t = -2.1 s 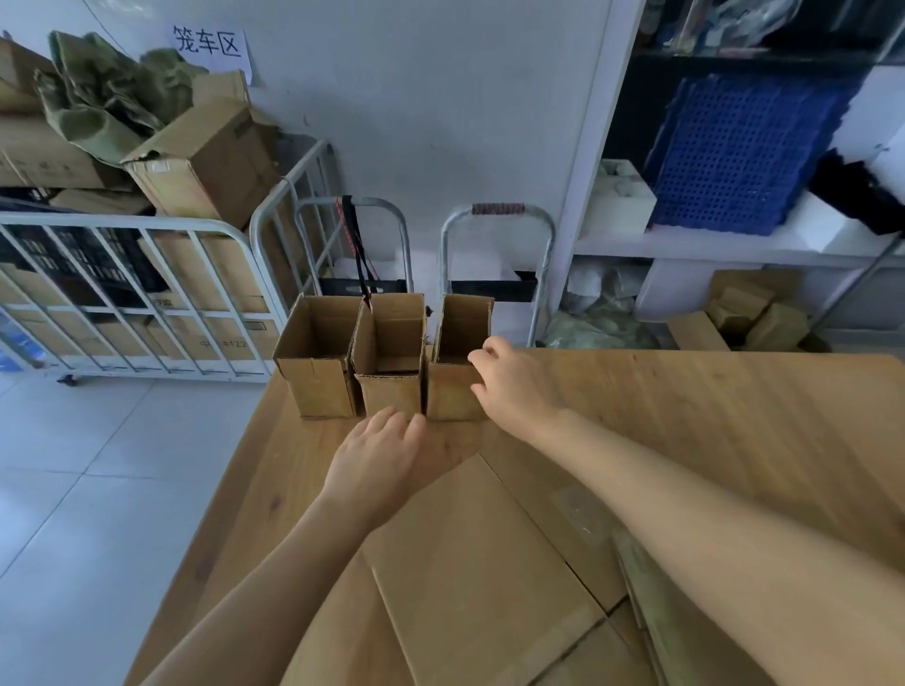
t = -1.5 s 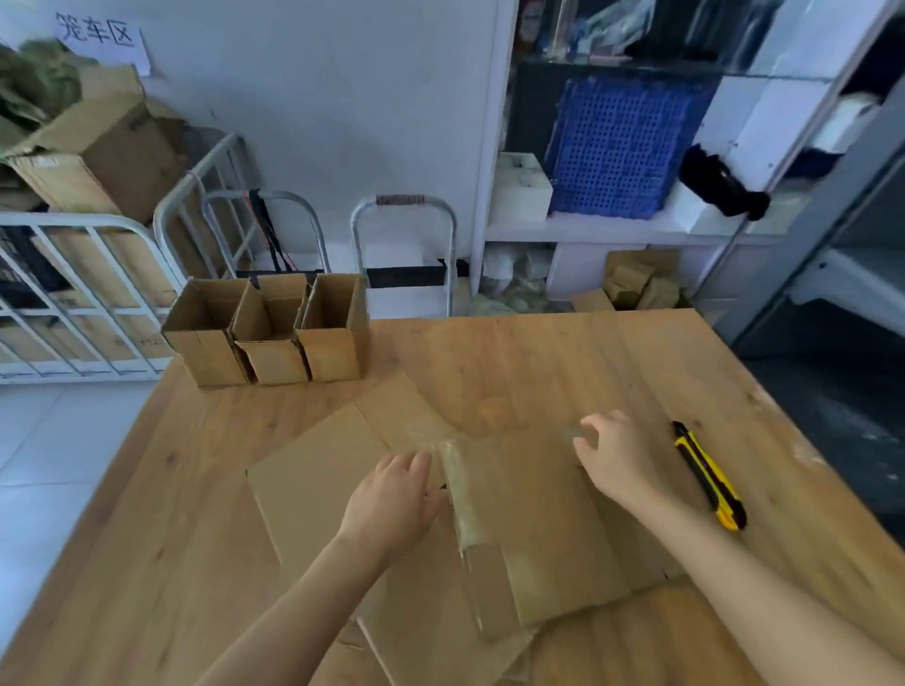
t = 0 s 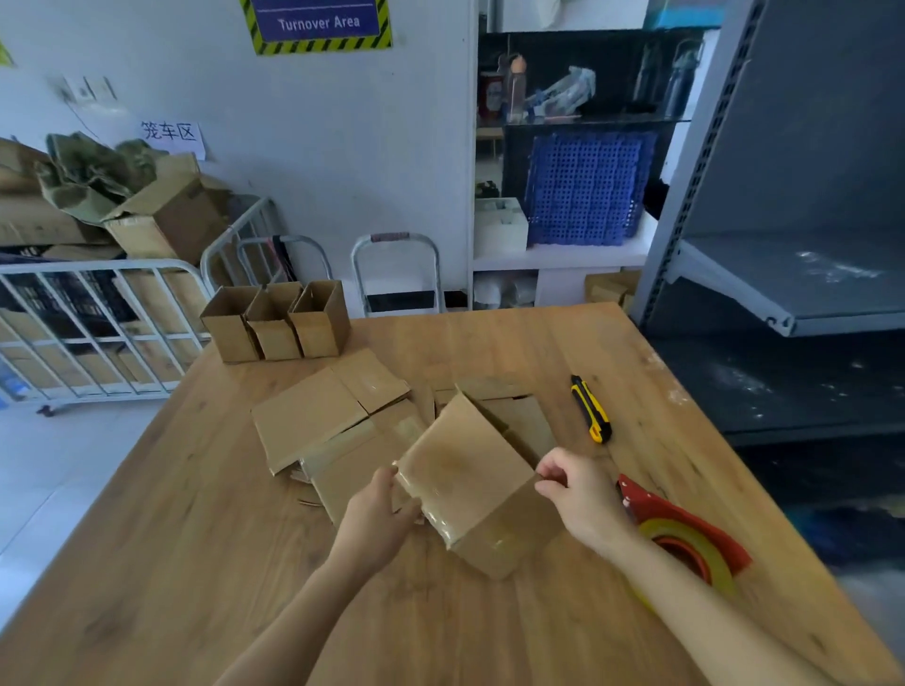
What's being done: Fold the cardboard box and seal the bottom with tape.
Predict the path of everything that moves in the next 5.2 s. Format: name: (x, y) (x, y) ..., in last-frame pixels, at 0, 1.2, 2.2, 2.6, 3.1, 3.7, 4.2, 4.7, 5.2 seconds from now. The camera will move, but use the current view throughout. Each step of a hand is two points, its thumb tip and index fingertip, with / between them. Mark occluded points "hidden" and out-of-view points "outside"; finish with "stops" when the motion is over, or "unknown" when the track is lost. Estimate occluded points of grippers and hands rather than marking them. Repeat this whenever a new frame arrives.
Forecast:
small cardboard box with flaps: (478, 484) (484, 514) (479, 516) (480, 517) (477, 512) (476, 510) (476, 509) (480, 516) (486, 515)
left hand: (418, 492)/(396, 459) (426, 465)/(420, 485) (444, 516)/(430, 460) (467, 541)/(454, 473) (442, 497)/(457, 471) (452, 486)/(452, 478) (453, 501)/(440, 441) (466, 492)/(457, 486) (468, 519)/(468, 470)
right hand: (538, 481)/(539, 480) (520, 530)/(545, 527) (513, 525)/(525, 443) (508, 521)/(518, 440) (517, 526)/(524, 461) (506, 495)/(502, 490) (498, 488)/(514, 423) (511, 508)/(508, 489) (509, 509)/(513, 492)

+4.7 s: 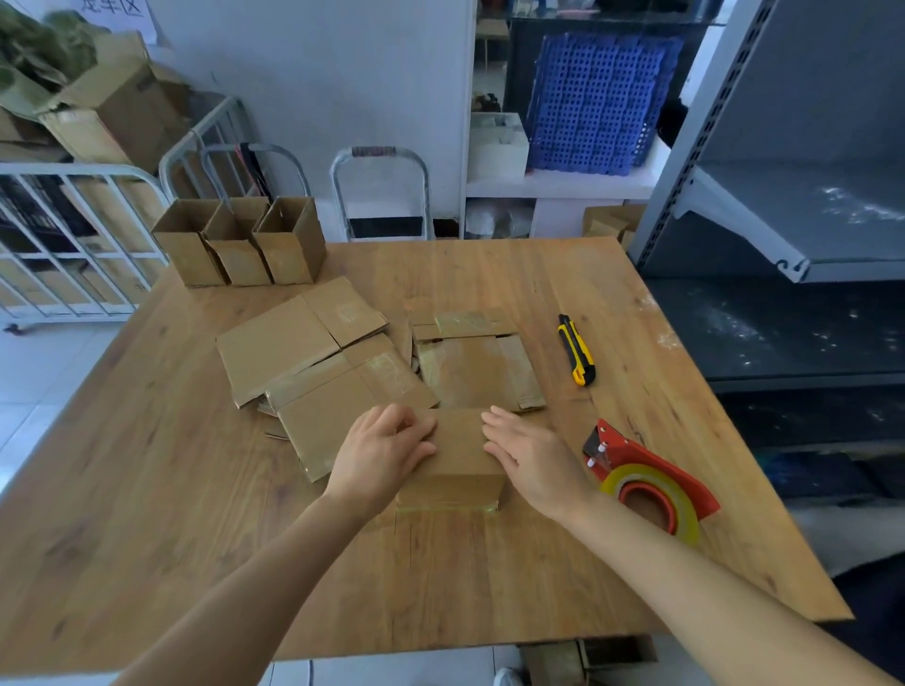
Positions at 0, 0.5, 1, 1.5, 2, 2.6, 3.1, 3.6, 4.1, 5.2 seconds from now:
red tape dispenser with yellow roll: (651, 487) (651, 487) (651, 487) (652, 495) (651, 489) (543, 367) (478, 387) (472, 390) (463, 393) (452, 395)
left hand: (436, 434)/(429, 426) (436, 462)/(440, 411) (440, 463)/(440, 403) (449, 464)/(438, 405) (449, 464)/(438, 405) (447, 462)/(441, 405) (442, 458)/(439, 411) (431, 462)/(439, 407) (385, 364)/(406, 380) (382, 399)/(386, 378)
right hand: (483, 450)/(482, 430) (481, 452)/(487, 434) (551, 438)/(530, 401) (649, 503)/(651, 467) (654, 496)/(657, 481) (553, 360)/(528, 320) (464, 403)/(467, 326) (475, 410)/(454, 334) (476, 416)/(450, 343) (475, 422)/(432, 349)

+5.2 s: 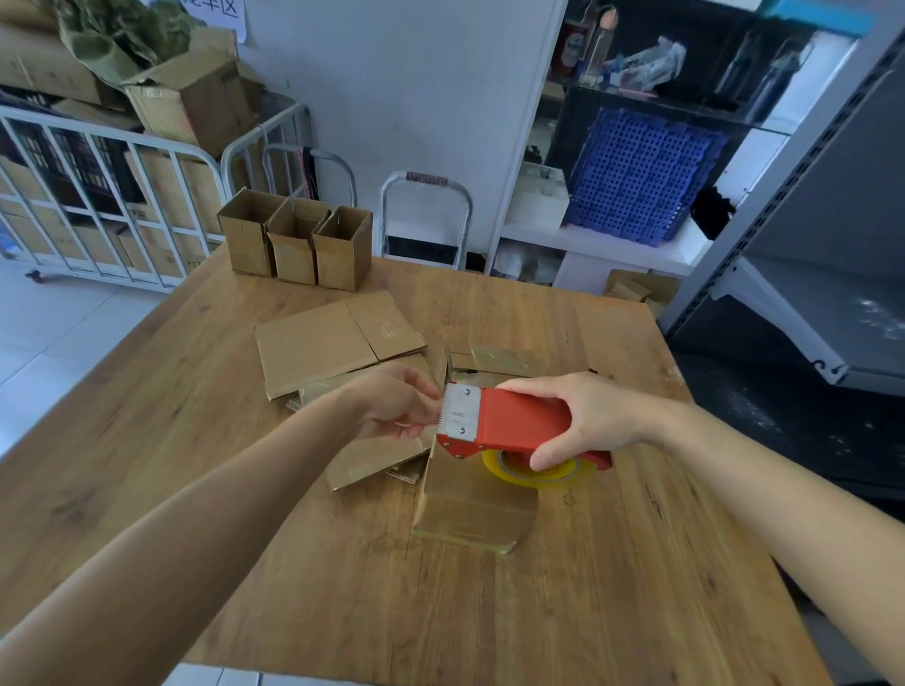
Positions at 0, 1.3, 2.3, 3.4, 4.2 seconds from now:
red tape dispenser with yellow roll: (520, 433) (530, 422) (545, 439) stops
left hand: (429, 421)/(435, 401) (421, 426)/(396, 415) (436, 469)/(429, 459) (421, 421)/(420, 432) (436, 480)/(448, 430)
right hand: (528, 463)/(492, 383) (535, 435)/(502, 372) (527, 441)/(509, 383) (524, 442)/(513, 381) (533, 440)/(521, 381)

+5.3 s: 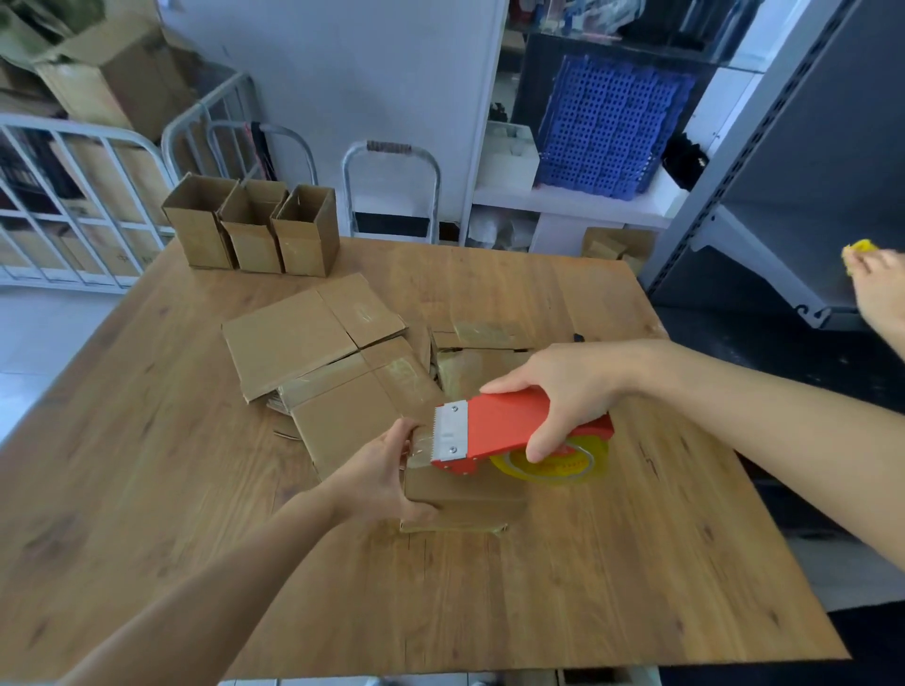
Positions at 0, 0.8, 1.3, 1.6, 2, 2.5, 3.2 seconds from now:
small cardboard box with flaps: (461, 485) (471, 485) (482, 481) (487, 482) (491, 484) (496, 484) (473, 486)
red tape dispenser with yellow roll: (520, 434) (576, 456) (637, 463) (629, 465) (617, 468) (622, 466) (602, 479)
left hand: (441, 514)/(431, 433) (472, 502)/(462, 398) (476, 525)/(474, 414) (473, 525)/(478, 416) (472, 524)/(477, 419) (496, 519)/(476, 417) (527, 455)/(472, 430)
right hand: (520, 455)/(480, 390) (578, 481)/(531, 409) (632, 509)/(580, 421) unknown

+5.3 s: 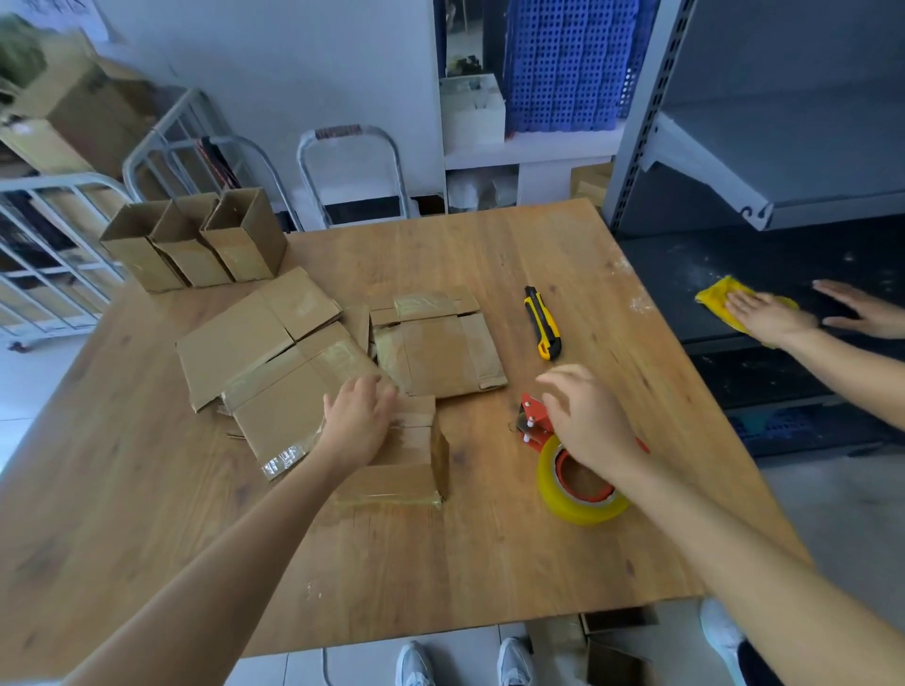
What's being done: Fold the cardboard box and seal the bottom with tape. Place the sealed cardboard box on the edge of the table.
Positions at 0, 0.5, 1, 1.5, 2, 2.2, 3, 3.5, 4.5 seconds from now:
small cardboard box with flaps: (394, 451) (381, 449) (379, 453) (399, 395) (397, 454) (396, 456) (406, 447) (385, 391) (278, 207)
left hand: (389, 386)/(386, 380) (368, 410)/(344, 439) (326, 409)/(342, 451) (329, 435)/(338, 383) (340, 435)/(335, 462) (340, 447)/(335, 455) (349, 466)/(352, 484) (302, 379)/(309, 410) (213, 277)/(206, 261)
right hand: (541, 398)/(530, 378) (421, 421)/(441, 451) (407, 422)/(438, 442) (439, 418)/(450, 398) (469, 469)/(455, 465) (445, 406)/(450, 381) (470, 433)/(465, 456) (451, 381)/(455, 406) (317, 206)/(315, 221)

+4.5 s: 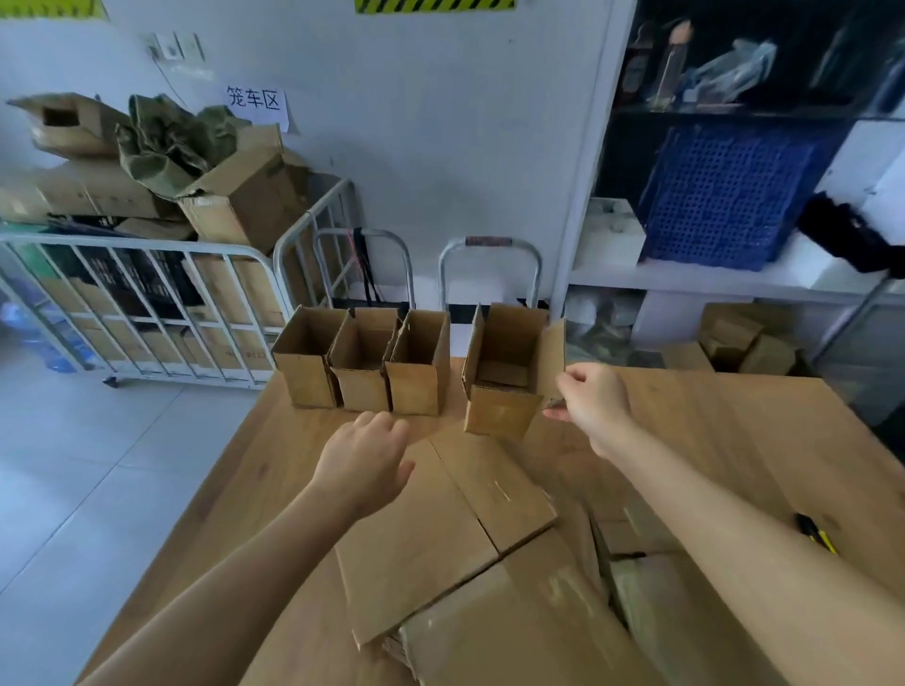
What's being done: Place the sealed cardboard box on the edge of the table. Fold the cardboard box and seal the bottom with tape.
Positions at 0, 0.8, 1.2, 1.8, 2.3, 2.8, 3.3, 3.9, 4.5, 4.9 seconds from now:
small cardboard box with flaps: (509, 368) (464, 361) stops
larger cardboard box: (438, 526) (438, 526) (432, 515) (441, 482) (619, 634) outside outside outside outside outside
left hand: (426, 452)/(415, 423) (392, 454)/(388, 436) (353, 526)/(342, 515) (366, 532)/(338, 487) (496, 671)/(441, 594) outside outside outside outside outside
right hand: (563, 379)/(558, 397) (510, 356)/(506, 365) (522, 475)/(530, 475) (550, 494)/(558, 458) (786, 674)/(756, 594) outside outside outside outside outside

